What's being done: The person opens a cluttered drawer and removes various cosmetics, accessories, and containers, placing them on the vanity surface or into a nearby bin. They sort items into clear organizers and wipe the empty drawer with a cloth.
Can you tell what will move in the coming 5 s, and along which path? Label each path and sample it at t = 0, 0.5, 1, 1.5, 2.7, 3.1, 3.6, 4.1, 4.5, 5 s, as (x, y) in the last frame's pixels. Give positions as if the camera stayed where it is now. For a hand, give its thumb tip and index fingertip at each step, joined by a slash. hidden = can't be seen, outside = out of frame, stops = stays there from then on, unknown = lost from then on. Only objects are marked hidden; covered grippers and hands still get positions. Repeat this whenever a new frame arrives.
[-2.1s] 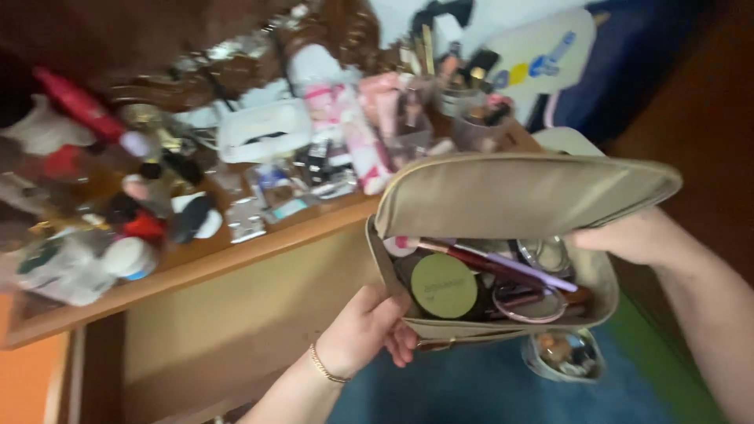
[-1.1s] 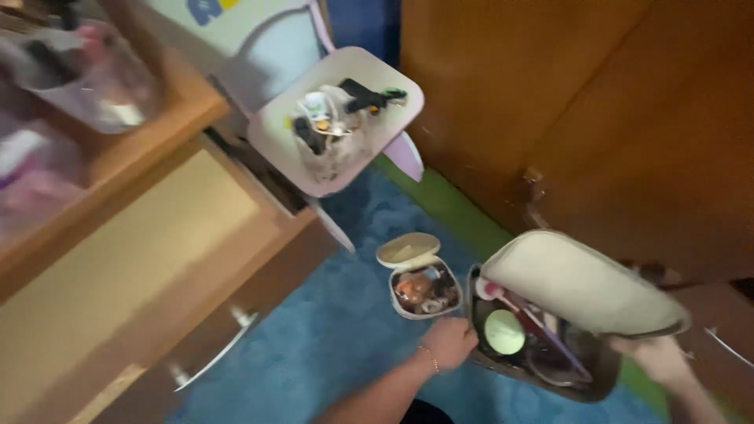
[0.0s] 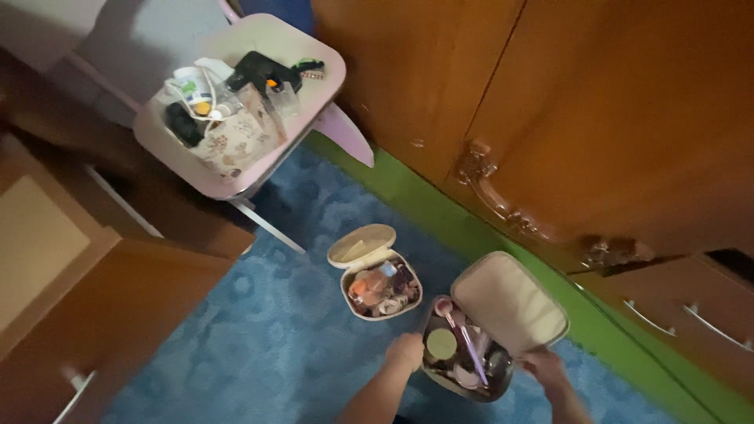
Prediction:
left hand: (418, 349)/(418, 350) (420, 386)/(411, 394) outside unknown
right hand: (519, 353)/(523, 347) (503, 319)/(501, 313) (369, 212)/(373, 215) (142, 258)/(164, 234) outside outside outside outside outside outside

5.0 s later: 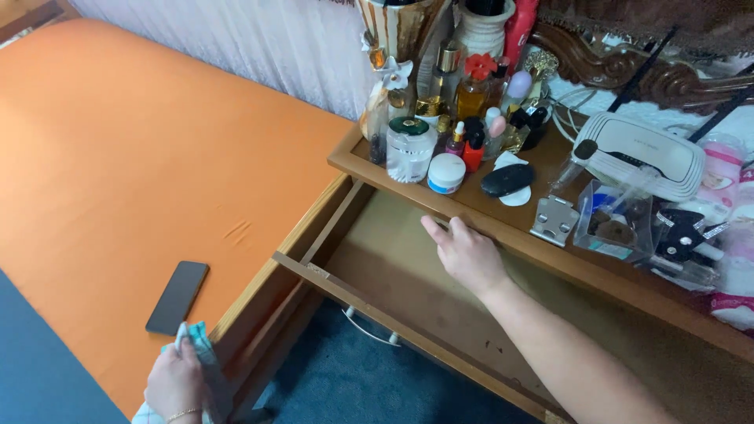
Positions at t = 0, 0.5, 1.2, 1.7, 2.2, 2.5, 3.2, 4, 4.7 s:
white and teal checked cloth: (200, 367) (265, 344) (359, 336) (459, 347) (508, 370) (520, 380) (531, 391) (556, 391) (565, 393)
left hand: (182, 331)/(192, 360) (218, 328)/(231, 353) (302, 317)/(315, 318) (410, 314)/(409, 305) (442, 336)/(440, 324) (448, 343)/(443, 331) (454, 349)/(451, 338) (472, 372)/(472, 342) (488, 379)/(474, 336)
right hand: (442, 241)/(428, 219) (480, 254)/(456, 236) (549, 316)/(524, 290) (534, 335)/(515, 317) (628, 377)/(600, 340) (687, 411)/(665, 372) outside outside outside

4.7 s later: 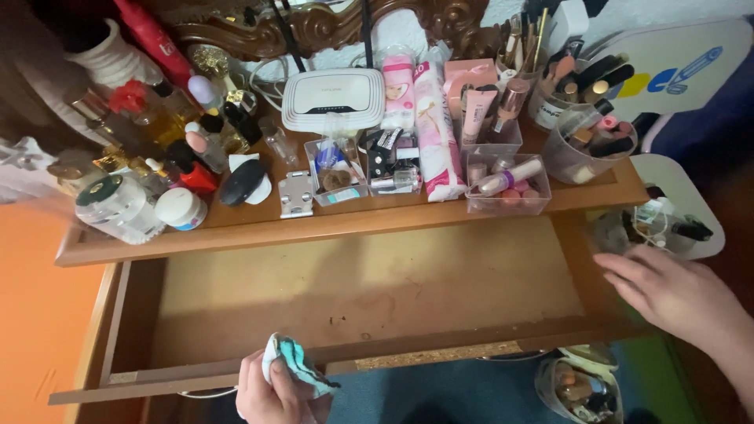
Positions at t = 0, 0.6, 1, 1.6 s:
small clear spray bottle: (639, 259) (635, 262) (649, 271) (625, 271)
left hand: (318, 363)/(275, 342) (277, 360)/(279, 341) stops
right hand: (620, 284)/(604, 257) (611, 270)/(614, 239) (620, 225)/(621, 273) (605, 234)/(605, 269)

